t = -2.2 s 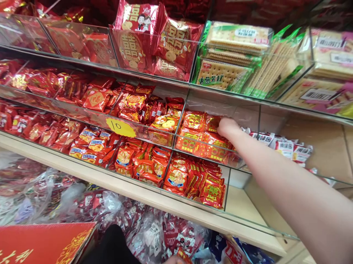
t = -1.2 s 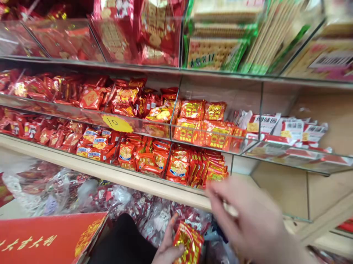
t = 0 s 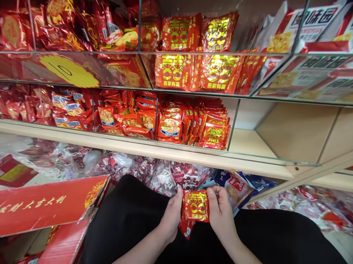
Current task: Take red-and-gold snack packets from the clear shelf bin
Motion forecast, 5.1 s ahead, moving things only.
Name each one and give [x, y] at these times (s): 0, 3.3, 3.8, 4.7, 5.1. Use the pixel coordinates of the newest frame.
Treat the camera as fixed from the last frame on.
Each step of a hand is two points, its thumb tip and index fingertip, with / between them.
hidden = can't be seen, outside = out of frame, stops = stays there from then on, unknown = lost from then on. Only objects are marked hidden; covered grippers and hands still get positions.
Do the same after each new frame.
red-and-gold snack packet: [186, 227] hidden [193, 209] [192, 205] [188, 205]
right hand: [210, 188]/[209, 194] [174, 58]/[170, 56] [201, 188]/[199, 198] [202, 189]/[203, 199] [202, 191]/[200, 196]

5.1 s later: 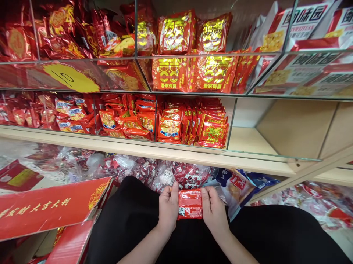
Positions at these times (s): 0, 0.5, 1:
left hand: [178, 183]/[175, 196] [181, 185]/[191, 194] [192, 198]/[183, 178]
right hand: [203, 190]/[201, 195] [201, 203]/[198, 205] [207, 191]/[202, 190]

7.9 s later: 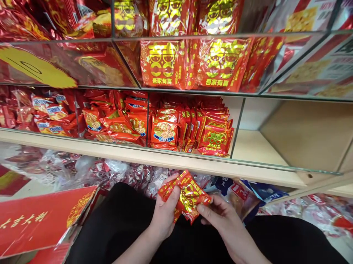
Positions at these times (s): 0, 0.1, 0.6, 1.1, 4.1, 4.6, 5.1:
bunch of red-and-gold snack packets: [185, 196] [185, 197] [188, 204] [193, 207] hidden [178, 206] [189, 207]
left hand: [178, 187]/[173, 173] [179, 189]/[173, 174] [182, 191]/[177, 173] [201, 225]/[200, 200] unknown
right hand: [198, 204]/[199, 206] [198, 206]/[196, 204] [202, 212]/[208, 216] [209, 203]/[211, 207] [210, 37]/[216, 17] [227, 4]/outside [200, 197]/[198, 193]

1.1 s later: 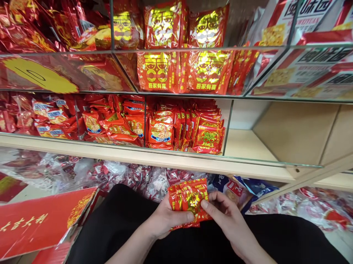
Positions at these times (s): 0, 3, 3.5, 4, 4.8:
bunch of red-and-gold snack packets: [189, 202] hidden [174, 202] [185, 203] [172, 198]
right hand: [203, 199]/[206, 202] [200, 46]/[203, 29] [210, 20]/[215, 14] [196, 193]/[194, 190] [213, 187]/[211, 192]

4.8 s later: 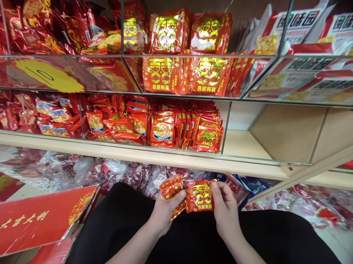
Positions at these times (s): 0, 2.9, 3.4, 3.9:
bunch of red-and-gold snack packets: [173, 194] hidden hidden [175, 187]
red-and-gold snack packet: [200, 197] [201, 39] [197, 37] [198, 32]
right hand: [212, 184]/[210, 189] [214, 33]/[219, 18] [196, 49]/[213, 29] [198, 43]/[212, 11]

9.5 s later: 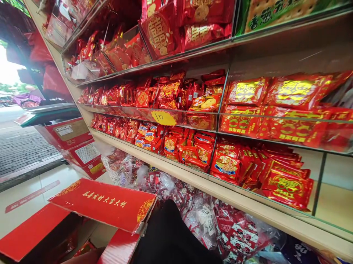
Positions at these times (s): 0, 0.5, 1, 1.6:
bunch of red-and-gold snack packets: hidden hidden [218, 259] outside

